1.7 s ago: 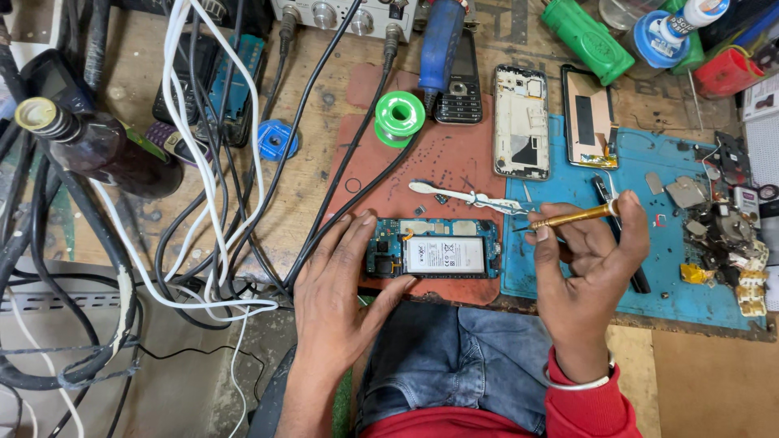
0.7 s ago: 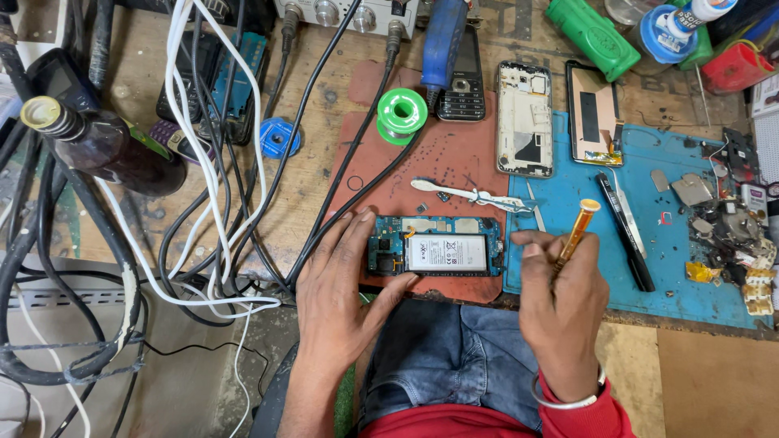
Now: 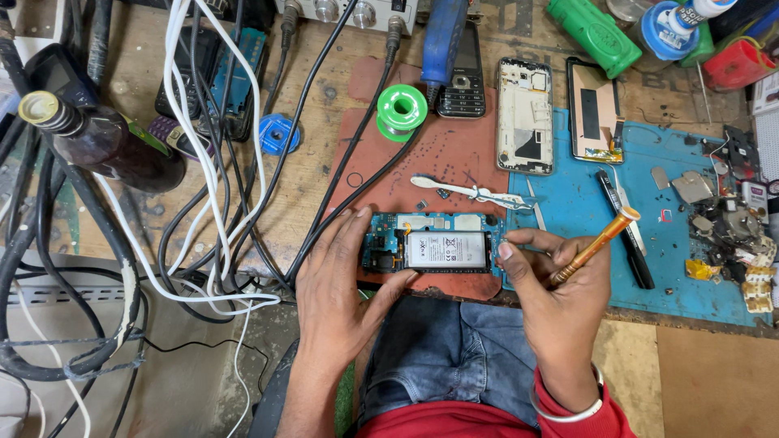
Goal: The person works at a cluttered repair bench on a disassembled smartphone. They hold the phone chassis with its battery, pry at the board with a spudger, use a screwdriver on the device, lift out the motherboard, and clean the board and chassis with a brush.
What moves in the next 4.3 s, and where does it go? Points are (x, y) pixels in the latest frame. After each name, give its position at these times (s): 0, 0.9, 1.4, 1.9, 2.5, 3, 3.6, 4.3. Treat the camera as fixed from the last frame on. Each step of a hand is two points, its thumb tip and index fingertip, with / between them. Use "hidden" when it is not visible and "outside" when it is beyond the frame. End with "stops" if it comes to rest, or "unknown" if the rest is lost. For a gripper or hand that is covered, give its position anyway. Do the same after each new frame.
gold precision screwdriver: (589, 252) (575, 234) (578, 237) (597, 260) (622, 291) (637, 302) (576, 309) (528, 276)
blue phone motherboard: (432, 223) (429, 217) (430, 213) (431, 223) (442, 242) (441, 264) (417, 234) (379, 238)
left hand: (411, 276)/(365, 209) (408, 277)/(358, 205) (402, 284)/(353, 203) (380, 273)/(348, 214) (386, 275)/(364, 229) (385, 285)/(350, 233) (392, 325)/(393, 277) (420, 306)/(423, 292)
right hand: (510, 252)/(559, 255) (504, 235)/(546, 239) (504, 234)/(547, 241) (516, 247)/(561, 258) (527, 287)/(571, 295) (538, 320)/(577, 320) (470, 338)/(525, 323) (457, 309)/(499, 295)

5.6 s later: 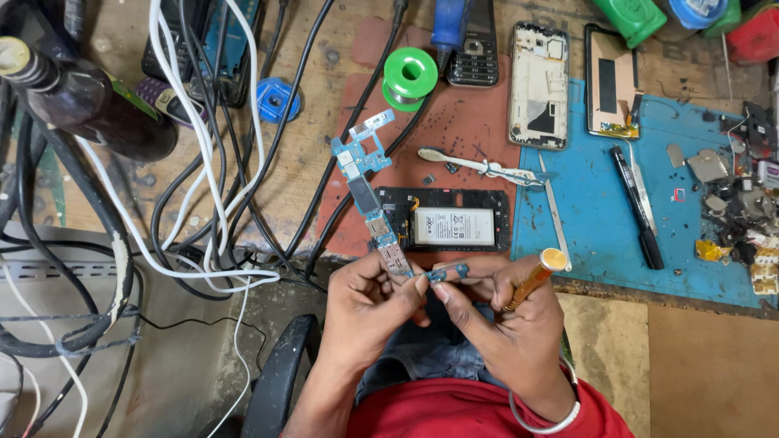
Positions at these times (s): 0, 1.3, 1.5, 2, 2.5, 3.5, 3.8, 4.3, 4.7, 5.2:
gold precision screwdriver: (531, 283) (505, 224) (505, 204) (503, 240) (582, 249) (548, 360) (530, 380) (602, 252) (583, 213) (617, 249)
blue phone motherboard: (374, 215) (315, 204) (314, 202) (340, 220) (393, 217) (379, 228) (380, 231) (409, 268) (435, 268) (436, 249)
black phone chassis with battery: (441, 220) (438, 214) (444, 191) (454, 179) stops
left hand: (421, 282)/(422, 276) (370, 263)/(368, 250) (371, 264)/(370, 251) (401, 271)/(396, 259) (379, 257)/(378, 221) (369, 245)/(382, 229) (372, 246)/(380, 225) (377, 264)/(358, 220) (381, 268)/(366, 232) (379, 259)/(372, 236)
right hand: (453, 295)/(498, 288) (444, 252)/(483, 196) (444, 224)/(492, 194) (441, 252)/(482, 254) (497, 247)/(545, 251) (461, 297)/(521, 313) (448, 310)/(505, 327) (513, 250)/(559, 258) (518, 227)/(554, 233) (524, 263)/(574, 257)

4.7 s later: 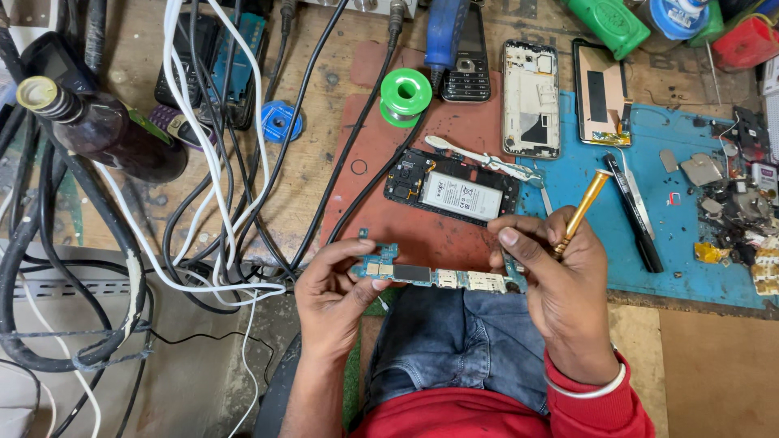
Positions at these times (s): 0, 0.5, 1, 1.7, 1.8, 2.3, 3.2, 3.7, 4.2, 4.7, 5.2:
gold precision screwdriver: (577, 219) (610, 252) (643, 284) (629, 281) (624, 278) (610, 277) (604, 249) (609, 254) stops
blue phone motherboard: (436, 277) (436, 258) (436, 265) (437, 263) (436, 261) (436, 258) (440, 236) (442, 233) (443, 237) (445, 241) (444, 227)
left hand: (383, 279)/(368, 244) (381, 270)/(374, 248) (382, 269)/(374, 247) (383, 272)/(372, 240) (382, 272)/(371, 235) (374, 274)/(363, 228) (370, 266)/(372, 246) (371, 268)/(371, 248) (372, 265)/(373, 247) (374, 266)/(374, 245) (371, 264)/(364, 228)
right hand: (515, 234)/(551, 239) (521, 269)/(570, 262) (519, 276)/(578, 279) (516, 275)/(574, 273) (514, 273)/(572, 271) (508, 268)/(562, 270) (536, 258)/(559, 255) (532, 260)/(563, 250) (546, 267)/(566, 257) (551, 269)/(565, 254) (534, 254)/(564, 255)

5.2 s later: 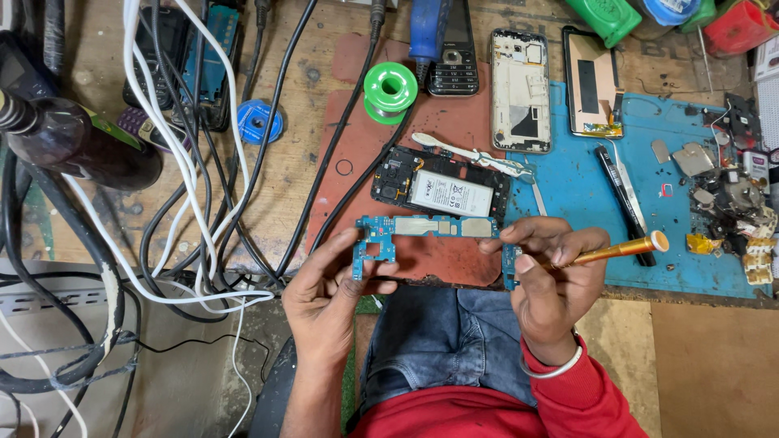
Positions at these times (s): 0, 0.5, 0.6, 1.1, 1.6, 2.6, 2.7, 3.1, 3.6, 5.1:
gold precision screwdriver: (605, 253) (604, 256) (604, 255) (603, 254) (585, 251) (570, 235) (585, 218) (587, 199) (582, 194) (580, 195)
blue phone motherboard: (433, 226) (432, 225) (433, 226) (433, 225) (431, 264) (422, 252) stops
left hand: (360, 267)/(351, 230) (359, 264)/(348, 222) (359, 264)/(348, 223) (359, 266)/(347, 223) (362, 260)/(351, 237) (385, 266)/(359, 232) (386, 266)/(360, 233) (391, 267)/(365, 234) (393, 265)/(371, 238) (400, 263)/(375, 244)
right hand: (526, 252)/(556, 253) (521, 253)/(556, 250) (520, 253)/(556, 249) (522, 252)/(557, 250) (511, 241)/(551, 253) (557, 236)/(550, 244) (574, 230)/(568, 224) (582, 212)/(589, 184) (557, 213)/(572, 191) (505, 189)/(503, 159)

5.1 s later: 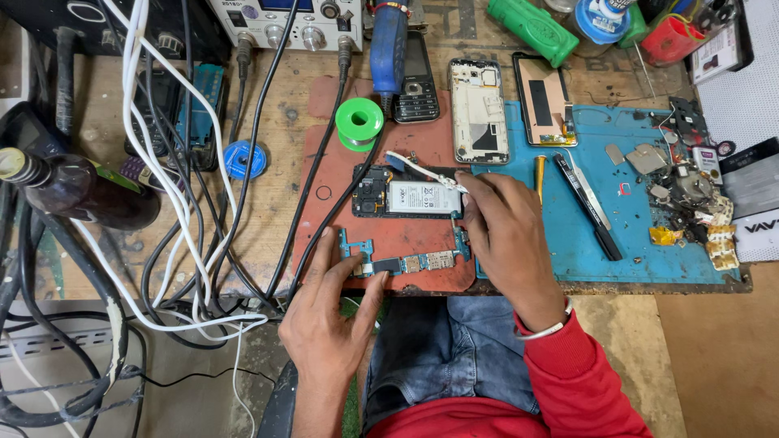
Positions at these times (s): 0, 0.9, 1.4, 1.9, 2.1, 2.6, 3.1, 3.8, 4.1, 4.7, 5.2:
blue phone motherboard: (403, 264) (401, 265) (401, 267) (393, 273) (381, 277) (392, 273) (400, 268) stops
white and blue toothbrush: (443, 180) (437, 294) (440, 307) (454, 311) (458, 303) (463, 296) (462, 301) (456, 309) (448, 313) (455, 311) (460, 312)
left hand: (380, 276)/(355, 261) (380, 276)/(354, 258) (378, 279)/(353, 261) (371, 292)/(345, 264) (350, 294)/(326, 268) (374, 283)/(364, 252) (393, 281)/(381, 259) (393, 277)/(382, 259) (395, 278)/(382, 259) (387, 281)/(311, 226) (390, 293)/(320, 234)
right hand: (470, 200)/(465, 173) (447, 326)/(440, 293) (441, 332)/(449, 316) (440, 334)/(459, 326) (441, 325)/(459, 314) (456, 321)/(467, 300) (461, 327)/(463, 300) (451, 330)/(453, 304) (443, 336)/(447, 308) (453, 340)/(458, 314) (456, 338)/(461, 316)

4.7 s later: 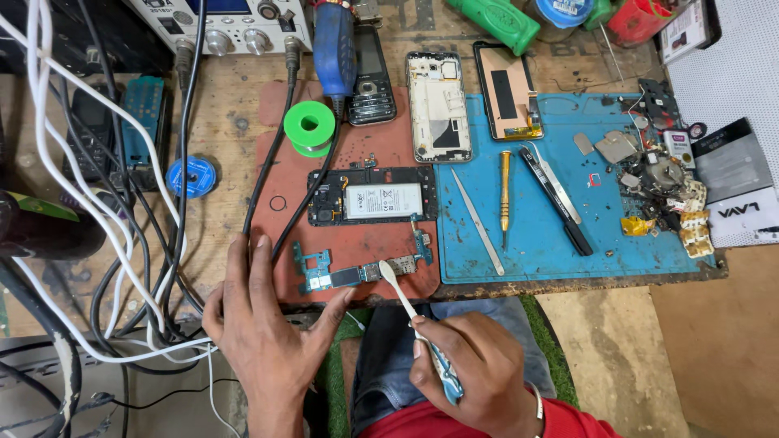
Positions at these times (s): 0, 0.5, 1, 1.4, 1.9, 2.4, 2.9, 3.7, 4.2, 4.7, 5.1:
blue phone motherboard: (362, 274) (362, 274) (362, 274) (366, 277) (371, 274) stops
black phone chassis with battery: (371, 196) (371, 196) (371, 196) (371, 196) (371, 196) (371, 196) (369, 193) (345, 203) stops
white and blue toothbrush: (416, 321) (417, 324) (411, 331) (424, 323) (438, 314) (481, 188) (454, 161) (377, 98) (452, 59) (343, 99) (404, 59)
left hand: (350, 291)/(264, 240) (354, 304)/(273, 249) (353, 308)/(271, 254) (361, 299)/(317, 256) (367, 293)/(342, 274) stops
right hand: (420, 349)/(422, 323) (422, 348)/(422, 326) (417, 353)/(418, 332) (433, 345)/(436, 324) (446, 339)/(449, 315) (443, 230)/(461, 210) (411, 217)/(428, 171) (365, 156)/(363, 114) (417, 126)/(420, 77) (361, 151)/(338, 123) (402, 125)/(389, 90)

